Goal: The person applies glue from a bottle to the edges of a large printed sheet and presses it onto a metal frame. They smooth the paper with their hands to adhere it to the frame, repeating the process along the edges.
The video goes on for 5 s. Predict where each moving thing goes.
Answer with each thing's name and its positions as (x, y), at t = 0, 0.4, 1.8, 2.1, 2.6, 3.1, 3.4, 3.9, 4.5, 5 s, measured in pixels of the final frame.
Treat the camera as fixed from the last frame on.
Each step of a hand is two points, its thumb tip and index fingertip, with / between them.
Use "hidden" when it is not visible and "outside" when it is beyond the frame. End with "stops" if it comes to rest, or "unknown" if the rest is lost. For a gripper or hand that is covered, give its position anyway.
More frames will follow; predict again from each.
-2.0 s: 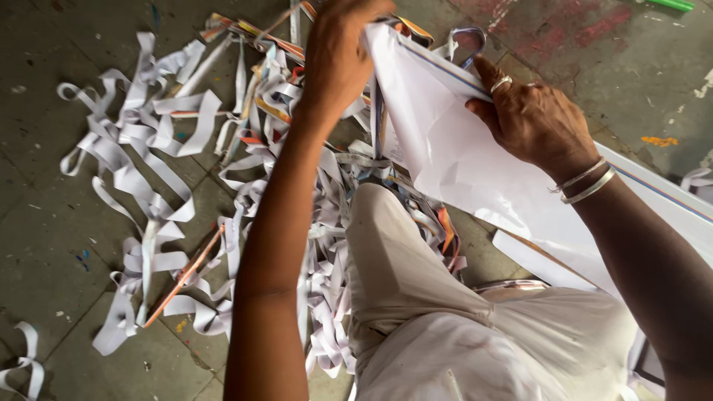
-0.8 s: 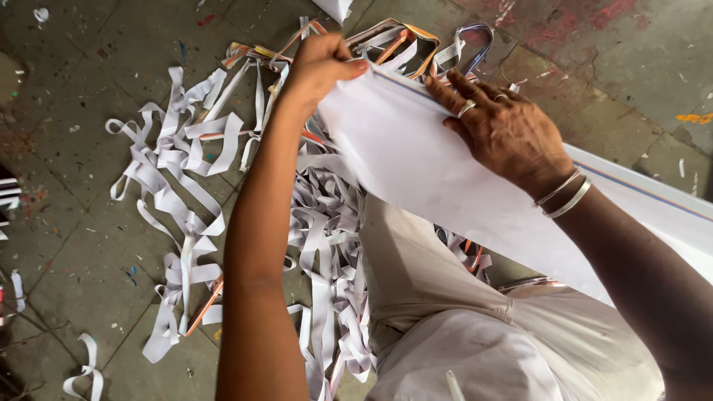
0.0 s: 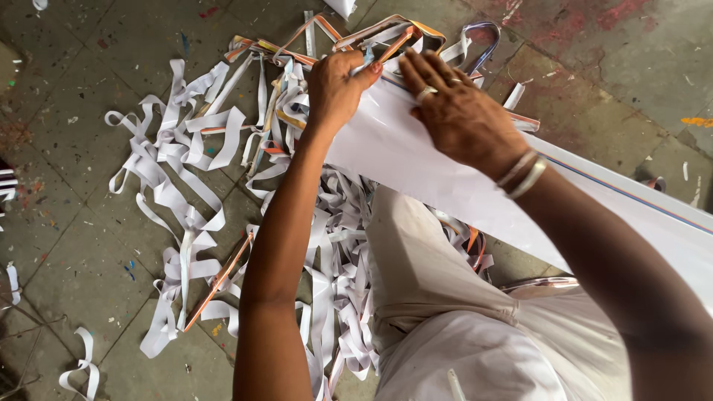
large white printed sheet on metal frame: (513, 200) (547, 206) (567, 203) (540, 198) (532, 194) (549, 204) (544, 198) (602, 213) (683, 245) (658, 236)
small white glue bottle: (456, 388) (456, 388) (456, 388) (456, 388) (459, 368) (434, 83) (413, 70) (542, 100) outside outside
left hand: (380, 63)/(360, 81) (418, 36)/(406, 24) (471, 36)/(458, 19) (374, 58)/(359, 56) (375, 61)/(361, 66) (376, 74)/(373, 60) (374, 76)/(374, 61) (376, 78)/(376, 71) (524, 105)/(527, 75) (580, 99)/(536, 112)
right hand: (410, 108)/(406, 56) (420, 106)/(427, 73) (500, 141)/(508, 91) (494, 152)/(498, 97) (456, 338)/(426, 285) (429, 91)/(433, 76) (400, 74)/(408, 57) (548, 116)/(562, 100) outside outside

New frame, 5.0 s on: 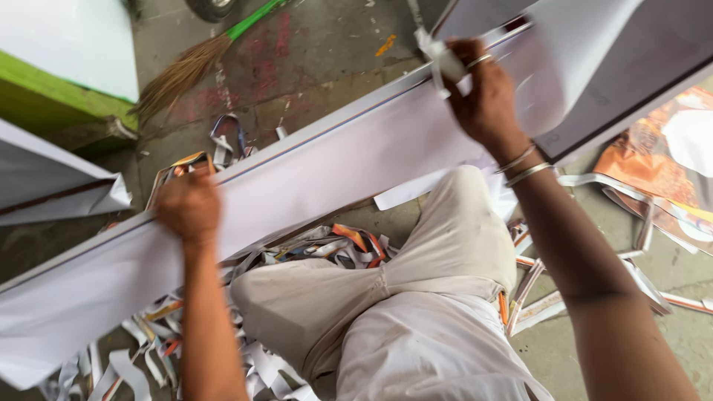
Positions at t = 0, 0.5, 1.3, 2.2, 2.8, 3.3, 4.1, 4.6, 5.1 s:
large white printed sheet on metal frame: (312, 178) (212, 215) (203, 245) (233, 233) (243, 215) (234, 216) (260, 202) (240, 206) (238, 222)
small white glue bottle: (444, 61) (368, 84) (405, 18) outside (464, 85) (331, 121) (447, 37) (497, 54) (477, 286)
left hand: (197, 160)/(198, 184) (171, 207)/(134, 190) (297, 236)/(219, 165) (289, 211)/(245, 162) (259, 139)/(247, 137) (264, 133)/(250, 134) (261, 135)/(250, 144) (273, 156)/(259, 141) (299, 170)/(298, 175)
right hand: (441, 78)/(451, 47) (350, 102)/(356, 73) (384, 30)/(397, 6) outside (445, 92)/(448, 82) (297, 138)/(301, 121) (417, 59)/(417, 50) (473, 62)/(485, 50) (424, 308)/(375, 274)

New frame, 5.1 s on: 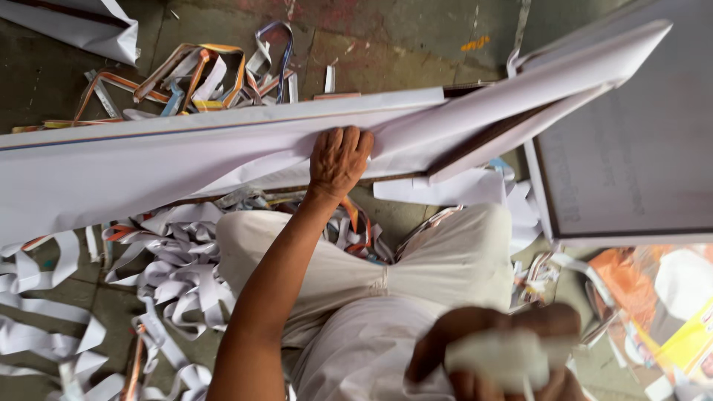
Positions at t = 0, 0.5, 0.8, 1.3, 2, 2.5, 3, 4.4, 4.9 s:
large white printed sheet on metal frame: (273, 162) (256, 160) (255, 168) (290, 172) (307, 158) (329, 151) (287, 153) (313, 121) (233, 72)
small white glue bottle: (499, 359) hidden hidden hidden hidden hidden hidden outside outside
left hand: (361, 140)/(358, 145) (358, 151)/(360, 153) (357, 155)/(360, 152) (414, 71)/(383, 77) (549, 73)/(519, 55) (535, 77)/(501, 90) (442, 67)/(417, 57) outside/(192, 1) unknown
right hand: outside/(471, 348) (460, 161)/(463, 90) (520, 111)/(518, 85) (508, 130)/(510, 122) (485, 136)/(492, 128) (555, 39)/(554, 32) (510, 19)/(513, 43) (645, 237)/(624, 218) (662, 35)/outside

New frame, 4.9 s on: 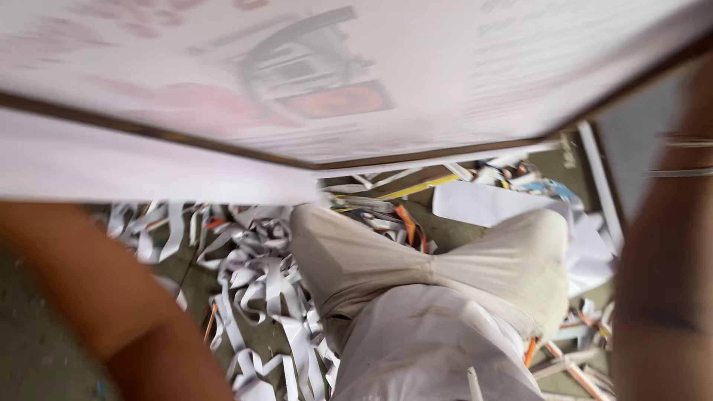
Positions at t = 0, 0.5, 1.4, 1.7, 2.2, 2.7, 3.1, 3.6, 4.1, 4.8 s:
large white printed sheet on metal frame: (334, 72) (361, 93) (411, 132) (412, 136) (403, 137) (404, 137) (427, 133) (436, 125) (430, 115) (449, 120)
small white glue bottle: (474, 387) (474, 387) (474, 387) (460, 256) (444, 96) (588, 91) (676, 104) (530, 357) (511, 350) (487, 341)

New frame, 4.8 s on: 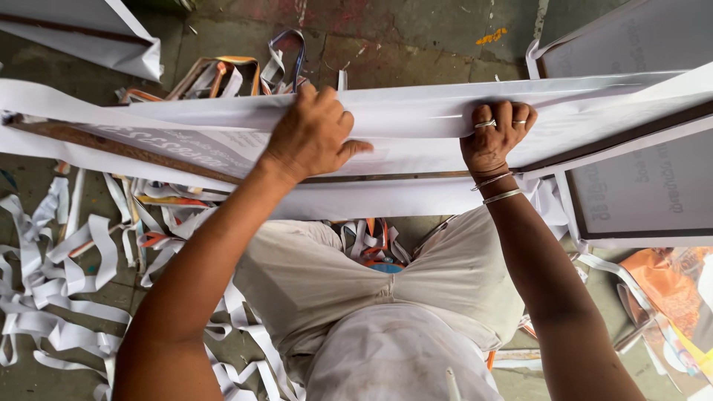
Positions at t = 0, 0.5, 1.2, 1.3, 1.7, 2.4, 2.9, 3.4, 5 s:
large white printed sheet on metal frame: (390, 139) (395, 155) (392, 164) (386, 157) (384, 159) (402, 164) (397, 165) (356, 173) (262, 182)
small white glue bottle: (453, 388) (453, 388) (453, 388) (453, 388) (453, 388) (453, 388) (453, 388) (453, 388) (125, 163)
left hand: (361, 134)/(334, 127) (398, 91)/(374, 95) (443, 102)/(426, 122) (444, 106)/(427, 122) (435, 104)/(412, 104) (397, 111)/(382, 67) (423, 112)/(410, 71) (293, 119)/(268, 78) (36, 123)/(42, 119)
right hand: (479, 110)/(482, 117) (469, 129)/(473, 133) (477, 94)/(460, 87) (461, 70)/(445, 61) (483, 65)/(493, 63) (443, 80)/(448, 83) (421, 88)/(434, 78) (421, 99)/(432, 102) (91, 194)/(73, 174)

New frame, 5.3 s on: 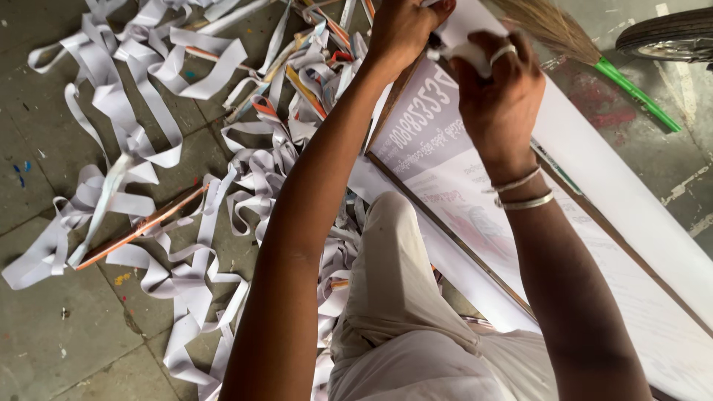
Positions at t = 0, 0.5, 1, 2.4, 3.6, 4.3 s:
large white printed sheet on metal frame: (529, 212) (538, 226) (547, 234) (554, 247) (568, 255) (549, 232)
small white glue bottle: (470, 59) (488, 76) (606, 211) (527, 100) (505, 100) (533, 22)
left hand: (448, 3)/(445, 5) (444, 3)/(437, 9) (474, 29)/(446, 23) (521, 94)/(517, 87) (527, 66)/(479, 71) (488, 40)/outside
right hand: (454, 58)/(474, 40) (481, 84)/(492, 67) (608, 214)/(623, 208) (541, 112)/(578, 103) (529, 120)/(560, 115) (532, 15)/(544, 11)

